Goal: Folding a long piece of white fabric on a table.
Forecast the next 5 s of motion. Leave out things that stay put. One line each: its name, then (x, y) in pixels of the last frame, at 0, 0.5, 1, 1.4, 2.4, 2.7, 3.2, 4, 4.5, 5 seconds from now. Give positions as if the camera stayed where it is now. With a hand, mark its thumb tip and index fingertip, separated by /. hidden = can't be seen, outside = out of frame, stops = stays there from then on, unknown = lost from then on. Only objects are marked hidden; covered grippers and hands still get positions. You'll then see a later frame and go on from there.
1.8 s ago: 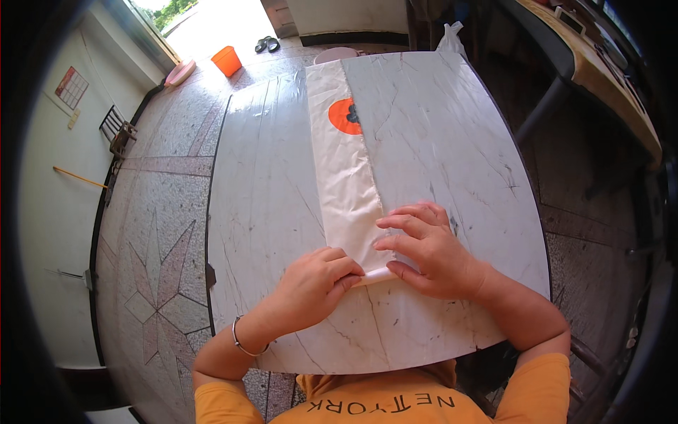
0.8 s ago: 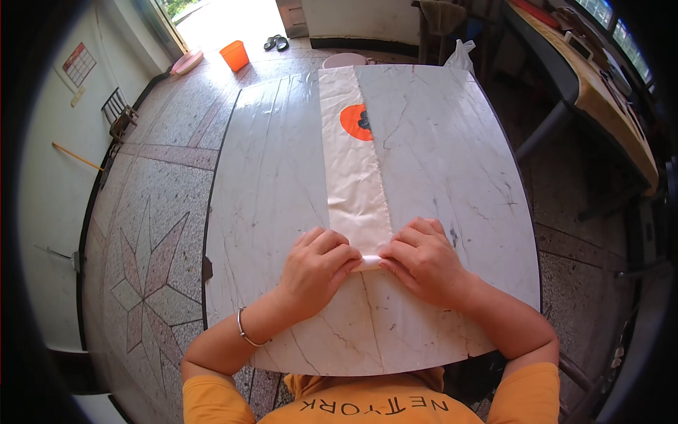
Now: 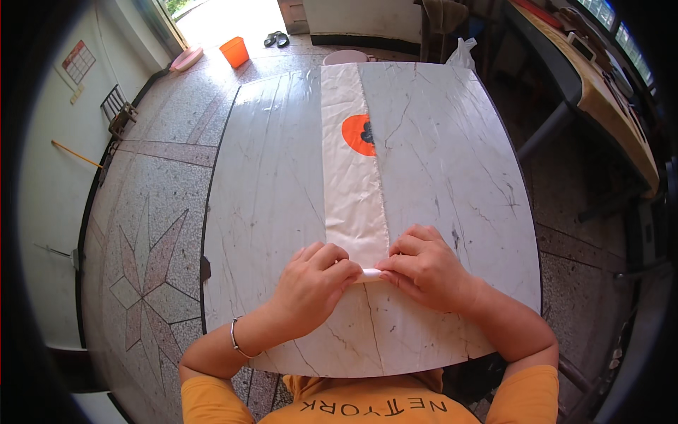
left hand: (352, 278)/(352, 276) (354, 278)/(358, 269) (358, 275)/(361, 266) (359, 283)/(359, 273) (355, 275)/(355, 270) (354, 274)/(355, 269) (356, 271)/(356, 263) (357, 275)/(361, 265) (355, 274)/(355, 261) (355, 270)/(359, 257)
right hand: (385, 276)/(385, 269) (390, 278)/(393, 266) (391, 276)/(395, 268) (389, 273)/(392, 267) (383, 276)/(389, 268) (387, 278)/(392, 266) (384, 274)/(393, 264) (383, 278)/(389, 267) (384, 273)/(390, 263) (385, 268)/(390, 255)

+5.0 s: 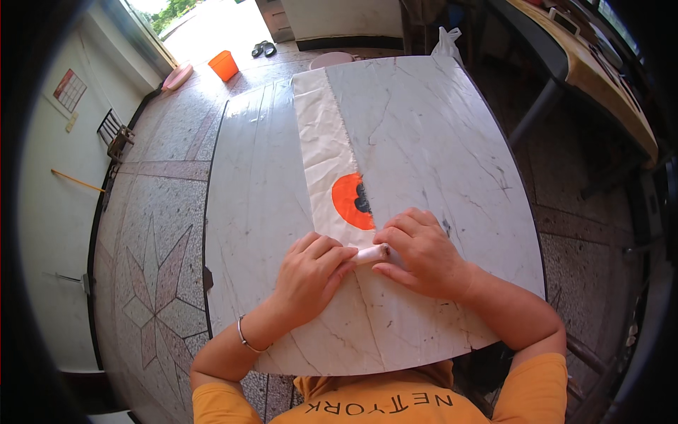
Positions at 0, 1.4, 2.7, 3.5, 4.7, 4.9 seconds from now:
long white fabric strip with orange prints: (333, 175) (329, 176) (325, 182) (325, 181) (319, 171) (317, 172)
left hand: (349, 267)/(352, 254) (350, 271)/(348, 261) (354, 277)/(351, 270) (360, 290)/(356, 280) (348, 287)/(344, 278) (346, 273)/(345, 264)
right hand: (378, 263)/(382, 249) (369, 282)/(359, 239) (368, 301)/(354, 248) (375, 264)/(368, 228) (326, 213)/(324, 174) unknown

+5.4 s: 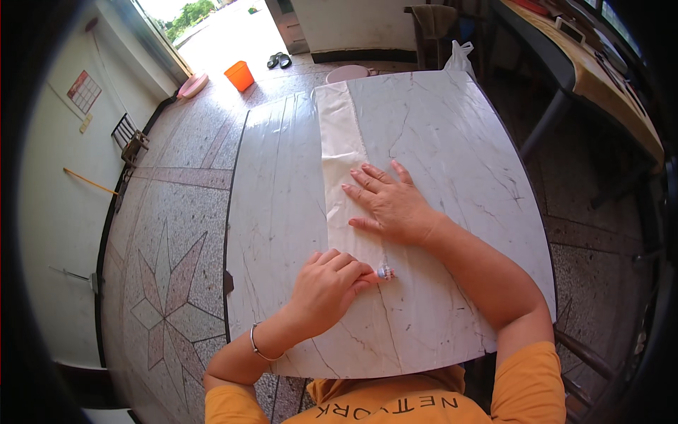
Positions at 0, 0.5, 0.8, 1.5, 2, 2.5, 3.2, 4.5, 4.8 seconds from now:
long white fabric strip with orange prints: (339, 182) (339, 184) (338, 186) (340, 185) (341, 184) (341, 189) (343, 188) (346, 196) (346, 195)
left hand: (367, 285)/(366, 276) (366, 285)/(367, 272) (366, 289)/(366, 277) (369, 289)/(368, 278) (367, 278)/(364, 264) (373, 296)/(366, 287) (372, 284)/(368, 273) (381, 312)/(373, 299) (381, 302)/(376, 294)

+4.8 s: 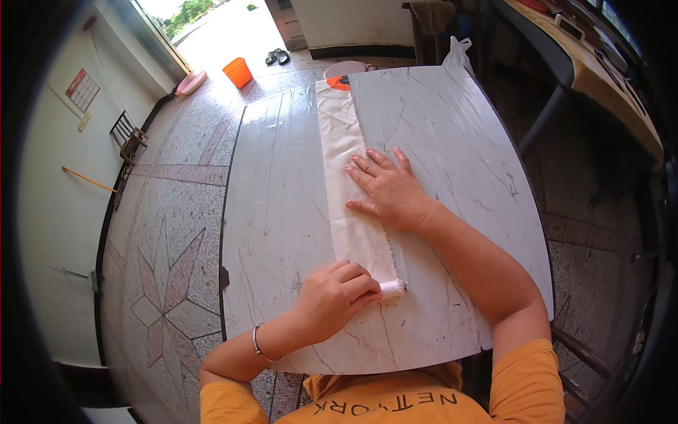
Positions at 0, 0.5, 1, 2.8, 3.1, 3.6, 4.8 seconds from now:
long white fabric strip with orange prints: (341, 189) (343, 187) (341, 178) (343, 161) (344, 164) (342, 167) (340, 159)
left hand: (376, 297)/(372, 289) (374, 294)/(373, 285) (376, 285)/(374, 273) (378, 261)/(378, 250) (378, 259)/(378, 247) (379, 261)/(380, 245) (367, 252)/(363, 243)

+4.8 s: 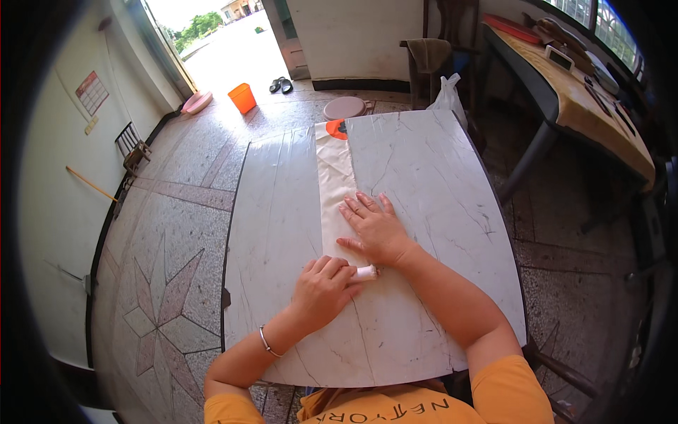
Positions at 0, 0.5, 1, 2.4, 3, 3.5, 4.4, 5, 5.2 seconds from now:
left hand: (355, 282)/(352, 274) (357, 291)/(355, 282) (352, 282)/(350, 269) (352, 276)/(352, 267) (358, 294)/(358, 286) (357, 291)/(355, 280) (354, 298)/(355, 287) (357, 290)/(356, 279) (358, 296)/(357, 285)

